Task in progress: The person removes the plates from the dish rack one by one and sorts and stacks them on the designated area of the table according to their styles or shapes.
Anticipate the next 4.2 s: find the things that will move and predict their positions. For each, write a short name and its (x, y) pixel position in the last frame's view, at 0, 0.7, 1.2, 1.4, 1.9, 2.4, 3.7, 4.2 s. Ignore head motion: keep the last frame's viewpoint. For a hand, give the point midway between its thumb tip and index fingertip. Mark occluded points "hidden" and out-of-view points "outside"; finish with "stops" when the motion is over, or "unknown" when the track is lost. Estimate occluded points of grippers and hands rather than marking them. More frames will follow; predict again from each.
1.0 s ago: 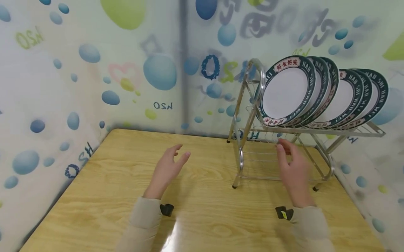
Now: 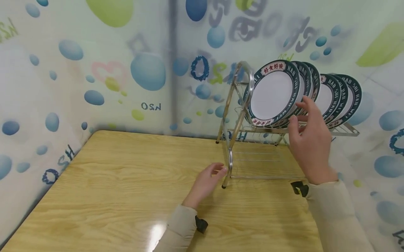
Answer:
white plate with green lettered rim: (272, 94) (272, 94) (272, 94) (271, 94) (268, 92) (273, 90) (311, 73) (307, 74)
left hand: (222, 167) (231, 172) (228, 171) (228, 173) (228, 173) (228, 172) (224, 178) (226, 178)
right hand: (295, 107) (291, 86) (291, 88) (291, 91) (285, 93) (287, 95) (315, 101) (317, 101)

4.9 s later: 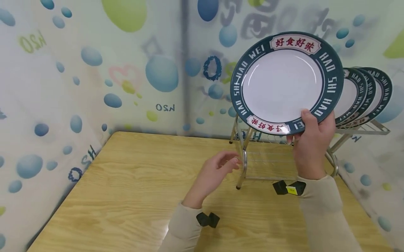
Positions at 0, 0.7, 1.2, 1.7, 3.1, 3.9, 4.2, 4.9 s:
white plate with green lettered rim: (285, 83) (269, 108) (260, 118) (247, 115) (214, 118) (172, 125) (158, 128) (161, 143)
left hand: (235, 158) (215, 142) (217, 143) (210, 142) (194, 140) (161, 141) (148, 143) (142, 148)
right hand: (307, 103) (290, 129) (280, 137) (271, 130) (295, 125) (315, 124) (315, 123) (320, 115)

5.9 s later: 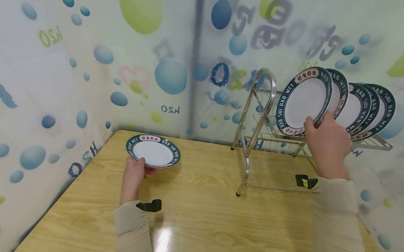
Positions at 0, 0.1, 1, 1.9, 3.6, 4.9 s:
white plate with green lettered rim: (153, 151) (152, 151) (148, 155) (146, 156) stops
white plate with green lettered rim: (305, 102) (305, 102) (311, 98) (324, 95) (333, 103) (307, 125)
left hand: (137, 156) (136, 156) (133, 159) (131, 162) (123, 166) (119, 171)
right hand: (315, 122) (316, 122) (326, 119) (335, 118) (344, 130) (318, 151)

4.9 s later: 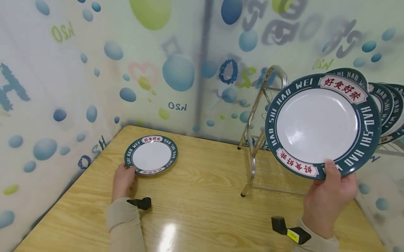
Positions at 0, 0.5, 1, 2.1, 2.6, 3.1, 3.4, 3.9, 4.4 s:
white plate with green lettered rim: (319, 126) (315, 126) (303, 126) (288, 126) (271, 129) (257, 132) (256, 132) (251, 135) (247, 138)
left hand: (125, 166) (124, 152) (167, 138) (212, 144) (222, 146) (222, 150) (221, 149) (220, 155) (218, 158)
right hand: (331, 154) (326, 153) (317, 151) (304, 150) (290, 150) (278, 150) (276, 149) (275, 149) (272, 150)

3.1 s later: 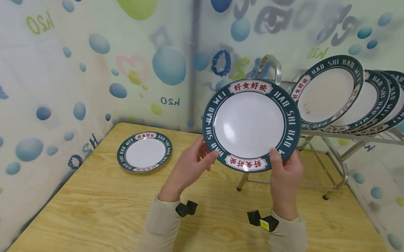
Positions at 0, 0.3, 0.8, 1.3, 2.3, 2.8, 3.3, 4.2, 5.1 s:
white plate with green lettered rim: (251, 125) (249, 126) (244, 129) (240, 132) (233, 132) (225, 134) (222, 133) (206, 127) (193, 126)
left hand: (215, 145) (213, 145) (212, 150) (211, 154) (204, 150) (197, 143) (194, 141) (180, 136) (170, 135)
right hand: (272, 143) (271, 143) (269, 143) (266, 144) (257, 145) (249, 147) (251, 146) (278, 142) (310, 142)

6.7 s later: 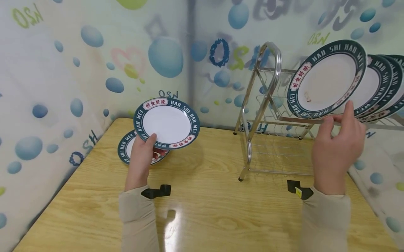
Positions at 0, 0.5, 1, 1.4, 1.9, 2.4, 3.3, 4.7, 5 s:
white plate with green lettered rim: (167, 124) (158, 129) (152, 133) (150, 134) (145, 137) (145, 140) (144, 144) stops
stained white plate with green lettered rim: (326, 80) (326, 80) (326, 80) (324, 78) (326, 80) (331, 78) (346, 77) hidden hidden
left hand: (149, 130) (146, 134) (142, 139) (140, 140) (135, 144) (129, 149) (118, 155) (114, 141) (119, 131)
right hand: (338, 108) (348, 100) (347, 92) (338, 96) (340, 98) (345, 97) (360, 95) unknown

